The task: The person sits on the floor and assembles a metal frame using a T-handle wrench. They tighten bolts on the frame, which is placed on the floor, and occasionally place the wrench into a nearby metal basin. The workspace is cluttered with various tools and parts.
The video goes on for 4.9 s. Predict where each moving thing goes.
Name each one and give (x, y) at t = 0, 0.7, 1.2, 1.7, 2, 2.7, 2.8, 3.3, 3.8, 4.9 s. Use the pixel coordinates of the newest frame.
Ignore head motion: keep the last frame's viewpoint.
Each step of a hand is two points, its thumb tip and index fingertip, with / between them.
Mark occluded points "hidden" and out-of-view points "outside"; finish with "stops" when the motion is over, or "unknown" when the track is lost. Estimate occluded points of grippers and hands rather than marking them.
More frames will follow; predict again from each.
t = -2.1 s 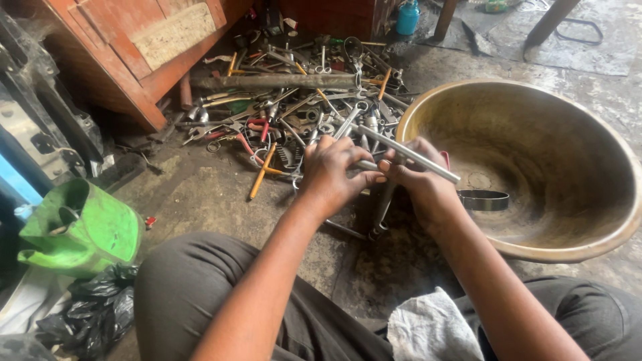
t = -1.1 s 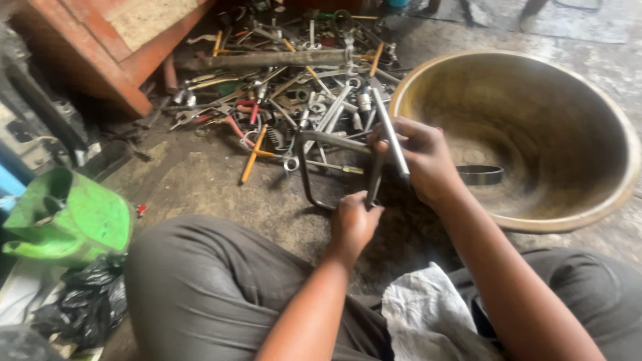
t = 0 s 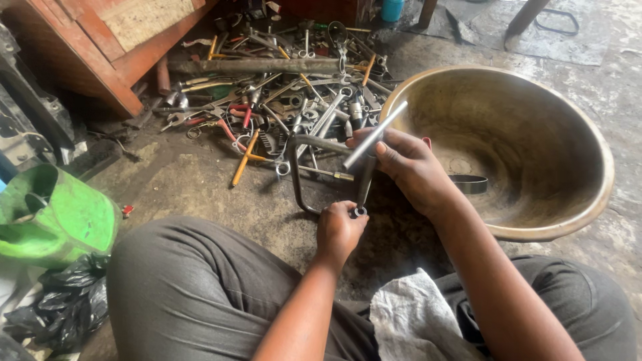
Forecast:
dark metal C-shaped frame: (325, 144) (323, 139) (333, 123) (313, 153) (316, 152) (322, 150) (322, 151) (319, 146) stops
silver T-handle wrench: (376, 135) (376, 129) (386, 126) (359, 150) (366, 149) (373, 142) (371, 145) (365, 143) (371, 142) (368, 138)
right hand: (375, 149)/(360, 137) (369, 145)/(364, 131) (381, 140)/(373, 130) (362, 161)/(349, 152) (351, 161)/(357, 146) (357, 157)/(361, 147) (358, 158)/(361, 146) (357, 157)/(353, 141) (361, 156)/(358, 137) (370, 156)/(355, 141)

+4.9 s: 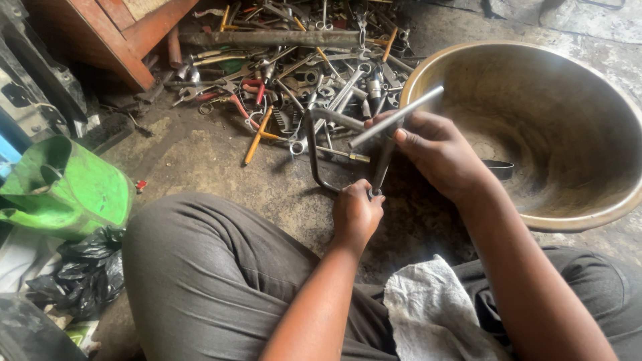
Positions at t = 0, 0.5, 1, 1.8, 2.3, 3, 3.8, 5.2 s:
dark metal C-shaped frame: (341, 119) (345, 116) (344, 120) (347, 110) (353, 109) (347, 120) (345, 111) (331, 113)
silver T-handle wrench: (396, 116) (402, 114) (402, 116) (401, 107) (409, 106) (392, 118) (380, 140) (385, 131)
right hand: (397, 136)/(381, 119) (403, 136)/(381, 117) (395, 131)/(391, 118) (423, 128)/(403, 94) (416, 127)/(426, 89) (366, 97)/(353, 97) (362, 149)/(390, 148) (367, 128)/(348, 129)

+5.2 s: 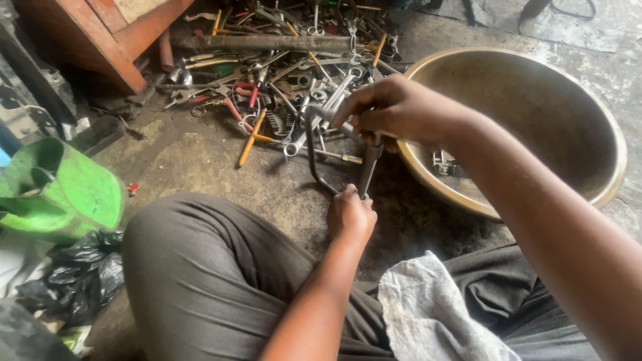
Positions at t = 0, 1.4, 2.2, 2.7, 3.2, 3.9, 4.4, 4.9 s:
dark metal C-shaped frame: (323, 114) (354, 141) (359, 137) (362, 133) (367, 126) (363, 126) (364, 125) (356, 119)
silver T-handle wrench: (376, 130) (391, 100) (401, 111) (392, 121) (400, 114) (397, 110) (396, 105) (391, 101)
left hand: (369, 200)/(360, 200) (340, 136)/(342, 130) (343, 141)/(343, 135) (342, 134)/(346, 125) (342, 127)/(347, 123) (342, 128)/(347, 120) (343, 127)/(348, 118) (336, 124)/(338, 120)
right hand: (359, 128)/(341, 128) (377, 117)/(373, 107) (406, 135)/(384, 109) (402, 114)/(376, 93) (406, 103)/(381, 77) (404, 106)/(380, 90) (408, 99)/(394, 72) (388, 196)/(385, 188)

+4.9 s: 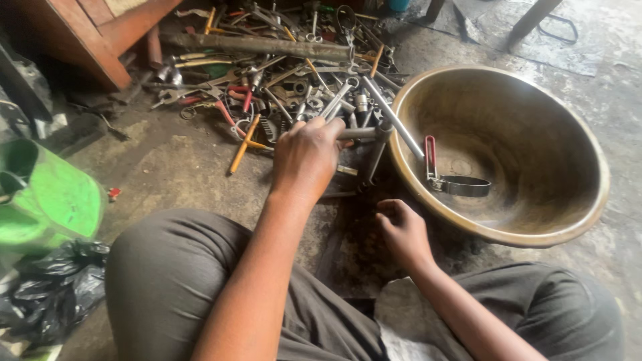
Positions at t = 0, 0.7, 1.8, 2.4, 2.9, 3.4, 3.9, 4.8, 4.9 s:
dark metal C-shaped frame: (357, 133) (366, 130) (367, 172) (362, 155) (366, 162) (366, 172) (361, 182) (363, 171) (364, 176)
silver T-handle wrench: (393, 117) (399, 110) (390, 104) (392, 91) (396, 90) (390, 97) (394, 84) (415, 88) (420, 86)
left hand: (336, 137)/(338, 133) (352, 137)/(353, 109) (386, 103)/(405, 86) (385, 98)/(371, 103) (395, 96)/(400, 87) (394, 120)/(399, 116) (406, 98)/(391, 124) (408, 87)/(394, 122) (417, 89)/(397, 109)
right hand: (384, 210)/(381, 202) (366, 190)/(376, 177) (368, 190)/(374, 176) (362, 195)/(363, 176) stops

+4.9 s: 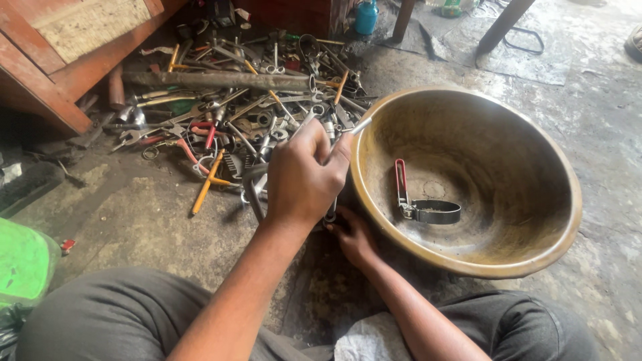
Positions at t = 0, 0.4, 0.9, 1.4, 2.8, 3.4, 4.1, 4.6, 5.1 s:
dark metal C-shaped frame: (332, 209) (331, 202) (253, 190) (328, 211) (330, 213) (326, 196) (313, 175) (312, 177) (298, 180)
silver T-handle wrench: (351, 132) (343, 142) (349, 141) (339, 135) (349, 157) (334, 150) (330, 166) (341, 157) (338, 149)
left hand: (347, 136)/(331, 157) (344, 145)/(336, 151) (359, 145)/(334, 137) (327, 161)/(337, 112) (369, 155)/(355, 153) (318, 128)/(317, 103) (307, 167)/(304, 170) (309, 172)/(302, 182) (306, 172)/(303, 178)
right hand: (328, 227)/(333, 210) (329, 225)/(332, 207) (328, 228)/(330, 209) (327, 226)/(332, 208) (332, 231)/(340, 203) (371, 163)/(359, 147) (321, 207)/(308, 178) (330, 120)/(330, 118) (296, 195)/(324, 179)

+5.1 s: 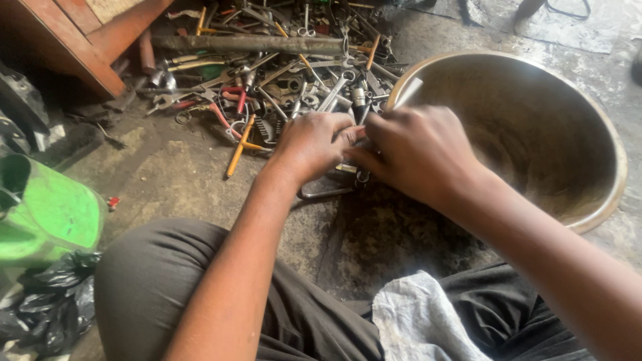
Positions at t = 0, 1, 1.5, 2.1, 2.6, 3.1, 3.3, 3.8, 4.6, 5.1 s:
dark metal C-shaped frame: (351, 140) (353, 140) (367, 133) (348, 127) (355, 125) (350, 126) (343, 121) (351, 121) (355, 134) (365, 153)
silver T-handle wrench: (396, 108) (388, 115) (396, 118) (382, 113) (377, 107) (380, 100) (383, 106) (381, 97) (395, 106) (382, 128)
left hand: (357, 134)/(351, 141) (362, 128)/(348, 143) (372, 132)/(356, 136) (360, 123)/(347, 136) (366, 123)/(343, 129) (364, 119)/(340, 131) (361, 118)/(339, 134) (364, 115)/(345, 126) (374, 131)/(351, 139) (374, 139)/(353, 140)
right hand: (352, 154)/(378, 140) (352, 146)/(373, 144) (382, 86)/(385, 70) (345, 152)/(359, 164) (404, 120)/(395, 102) (400, 126)/(397, 102) (354, 155)/(346, 139) (415, 127)/(403, 88) (382, 139)/(388, 120) (414, 117)/(418, 103)

